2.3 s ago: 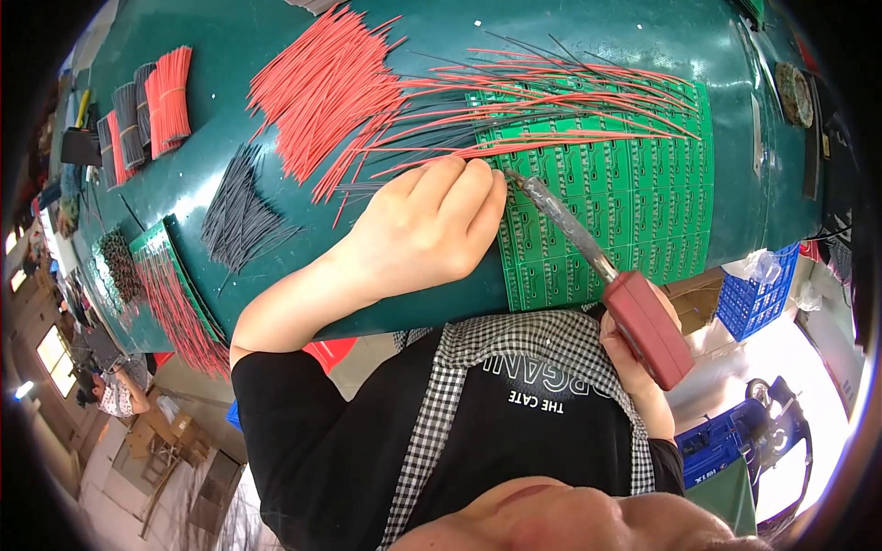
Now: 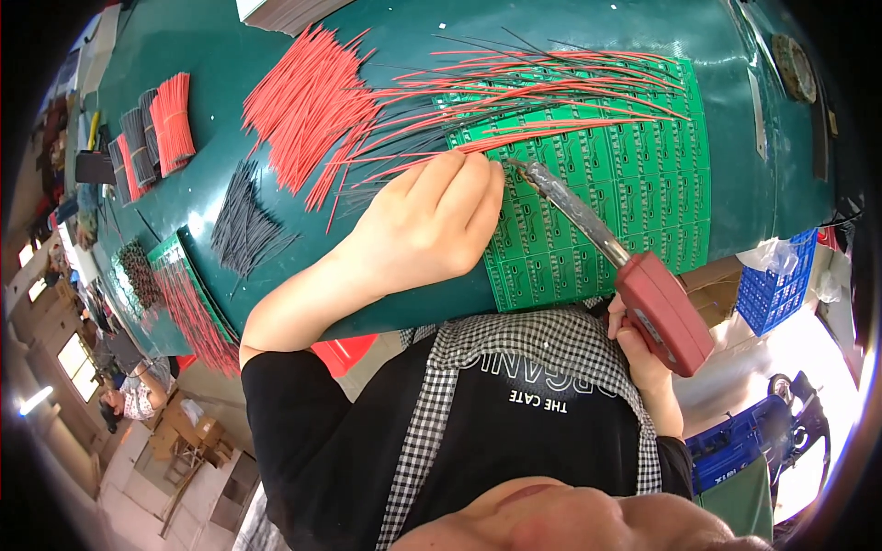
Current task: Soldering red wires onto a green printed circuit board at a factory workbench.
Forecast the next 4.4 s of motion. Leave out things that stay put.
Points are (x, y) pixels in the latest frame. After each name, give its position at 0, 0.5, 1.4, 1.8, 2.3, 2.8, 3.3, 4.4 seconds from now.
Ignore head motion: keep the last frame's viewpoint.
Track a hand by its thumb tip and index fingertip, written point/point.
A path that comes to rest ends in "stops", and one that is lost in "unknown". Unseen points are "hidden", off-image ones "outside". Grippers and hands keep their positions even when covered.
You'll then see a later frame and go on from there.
red soldering gun: (641, 273) (649, 276) (647, 270) (672, 272) (664, 270) (651, 273) (681, 271) (669, 271)
small bunch of black wires: (369, 197) (370, 201) (384, 191) (383, 193) (396, 192) (395, 192) (394, 185) (413, 181)
left hand: (466, 193)/(490, 165) (463, 194)/(490, 163) (481, 192)/(512, 161) (480, 191)/(510, 160) (501, 190)/(532, 158) (499, 183)/(530, 155) (503, 185)/(532, 152) (525, 178)/(544, 153)
right hand: (605, 327)/(619, 281) (601, 329)/(626, 277) (611, 323)/(632, 274) (623, 328)/(653, 264) (628, 332)/(653, 260) (615, 324)/(641, 273) (648, 328)/(667, 256) (636, 326)/(657, 264)

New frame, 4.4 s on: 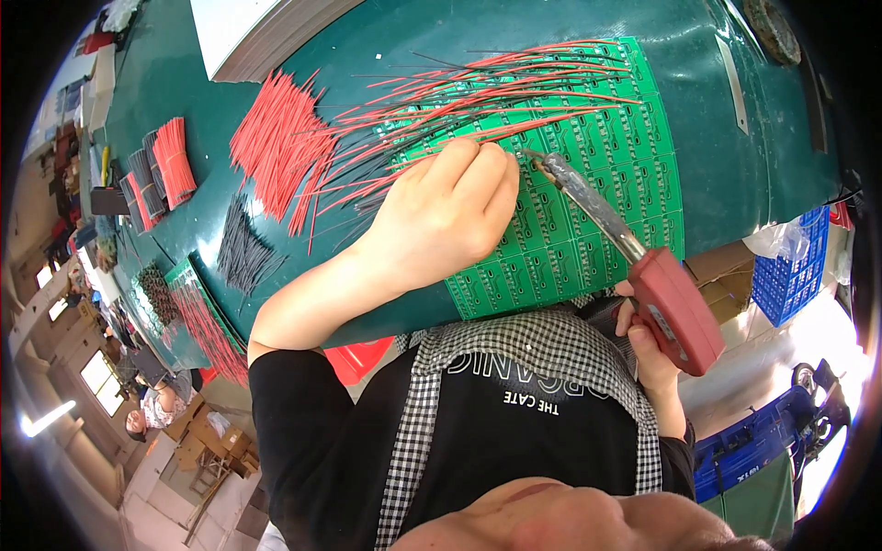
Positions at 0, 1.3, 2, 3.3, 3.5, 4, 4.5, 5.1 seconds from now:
red soldering gun: (653, 269) (666, 267) (683, 262) (670, 263) (669, 263) (702, 259) (691, 258) (685, 261)
small bunch of black wires: (371, 204) (382, 203) (397, 198) (399, 203) (398, 204) (397, 204) (408, 196) (410, 198)
left hand: (481, 188)/(494, 161) (503, 185)/(531, 148) (525, 177)/(555, 143) (527, 168)/(538, 149) (528, 167)/(539, 147) (527, 171)/(544, 143) (549, 166)/(579, 134) (549, 165)/(577, 136)
right hand: (617, 329)/(642, 262) (627, 331)/(658, 259) (653, 323)/(670, 248) (636, 320)/(663, 263) (637, 319)/(665, 264) (679, 322)/(689, 252) (661, 320)/(683, 247) (650, 316)/(676, 256)

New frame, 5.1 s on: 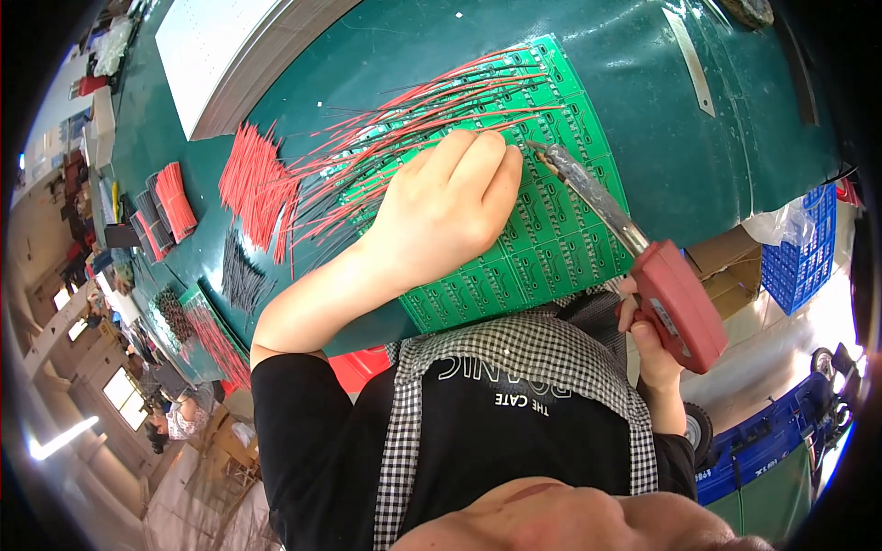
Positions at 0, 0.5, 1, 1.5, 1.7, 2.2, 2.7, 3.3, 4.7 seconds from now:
red soldering gun: (656, 262) (681, 259) (668, 258) (674, 260) (687, 257) (660, 258) (682, 256) (693, 252) (727, 256)
left hand: (487, 182)/(509, 150) (498, 181)/(527, 146) (513, 173)/(522, 152) unknown
right hand: (617, 323)/(649, 256) (652, 326)/(669, 251) (632, 323)/(660, 248) (638, 323)/(665, 249) (655, 326)/(675, 252) (624, 322)/(657, 253) (654, 326)/(672, 249) (662, 317)/(681, 249) (694, 308)/(710, 260)

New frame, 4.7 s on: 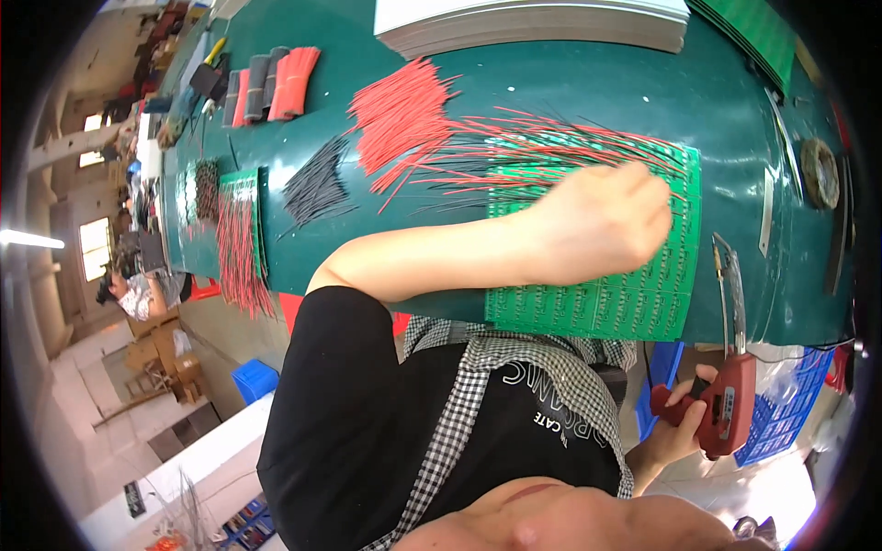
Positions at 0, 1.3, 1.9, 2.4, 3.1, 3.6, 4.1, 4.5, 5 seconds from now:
red soldering gun: (737, 369) (710, 376) (711, 372) (574, 311) (631, 369) (629, 365) (630, 362) (629, 360) (628, 354)
small bunch of red wires: hidden (391, 99) (376, 189) (494, 332) (414, 212) (413, 209) (414, 209) (414, 204) (415, 200)
left hand: (627, 222)/(635, 209) (400, 88)/(405, 79) (379, 198)/(388, 185) (535, 332)/(542, 337) (489, 242)/(504, 227) (488, 243)/(509, 227) (485, 248)/(509, 231) (486, 240)/(508, 222) (485, 238)/(509, 221)
right hand: (701, 400)/(722, 370) (663, 410)/(697, 375) (657, 389)/(693, 360) (595, 345)/(616, 316) (585, 393)/(597, 373) (582, 397)/(597, 371) (578, 397)/(618, 351) (578, 398)/(616, 353) (575, 391)/(619, 348)

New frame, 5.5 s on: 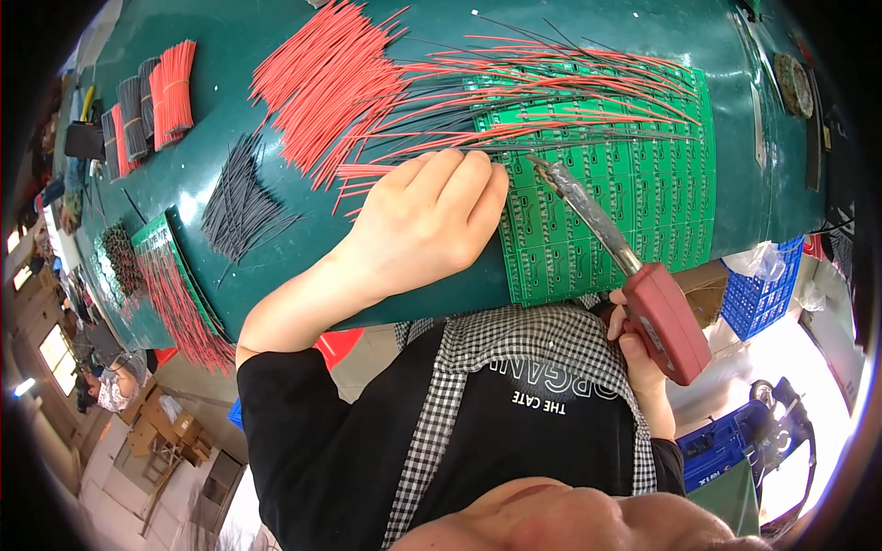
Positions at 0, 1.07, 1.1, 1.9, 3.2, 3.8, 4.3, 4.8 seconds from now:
red soldering gun: (648, 284) (637, 280) (637, 280) (651, 277) (650, 278) (669, 279) (655, 282) (675, 280)
small bunch of red wires: (371, 175) (382, 189) (381, 189) (397, 176) (413, 183) (420, 177) (431, 171) (429, 174)
left hand: (468, 189)/(496, 167) (480, 187)/(506, 163) (480, 186)/(506, 163) (497, 185)/(522, 160) (518, 180)/(541, 158) (529, 185)/(556, 158) (537, 183)/(562, 155) (537, 181)/(563, 152)
right hand: (603, 322)/(624, 285) (602, 326)/(618, 292) (603, 325)/(619, 291) (610, 319)/(626, 281) (607, 325)/(630, 284) (630, 318)/(651, 275) (614, 319)/(634, 288) (634, 320)/(651, 279)

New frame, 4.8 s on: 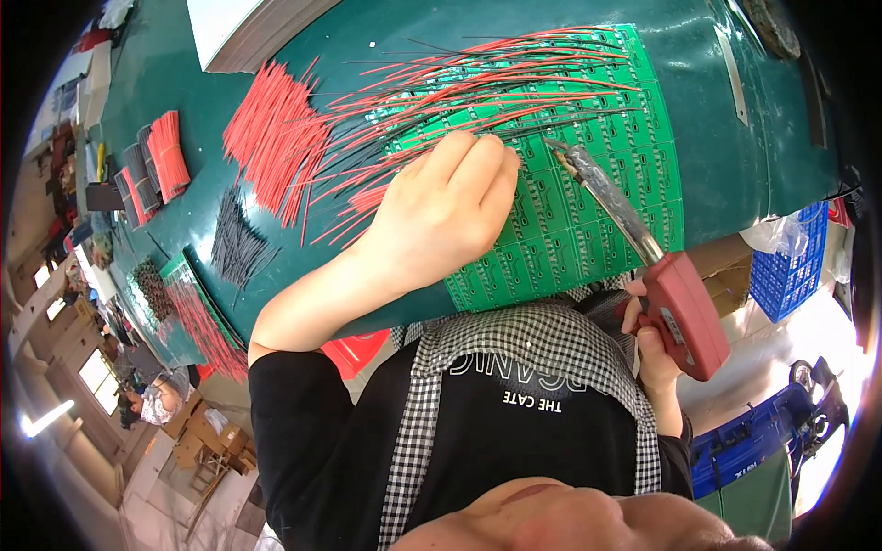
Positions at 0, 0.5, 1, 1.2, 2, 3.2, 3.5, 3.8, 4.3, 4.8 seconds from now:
red soldering gun: (668, 271) (665, 270) (661, 272) (657, 273) (678, 270) (686, 271) (679, 275) (672, 273) (690, 275) (689, 272)
small bunch of red wires: (372, 200) (392, 171) (393, 169) (392, 171) (405, 162) (414, 173) (412, 180) (413, 176) (411, 168) (427, 161)
left hand: (485, 186)/(503, 153) (509, 175)/(528, 149) (514, 176)/(526, 154) (507, 183)/(529, 151) (531, 173)/(553, 143) (536, 172)/(566, 138) (533, 176)/(566, 142) (533, 174)/(563, 142) (533, 172)/(563, 141) (555, 169)/(581, 139)
right hand: (624, 319)/(642, 273) (622, 311)/(640, 277) (619, 317)/(644, 276) (617, 322)/(646, 273) (641, 328)/(664, 260) (645, 321)/(668, 267) (638, 326)/(665, 269) (635, 328)/(663, 271) (656, 332)/(670, 266) (659, 328)/(672, 266)

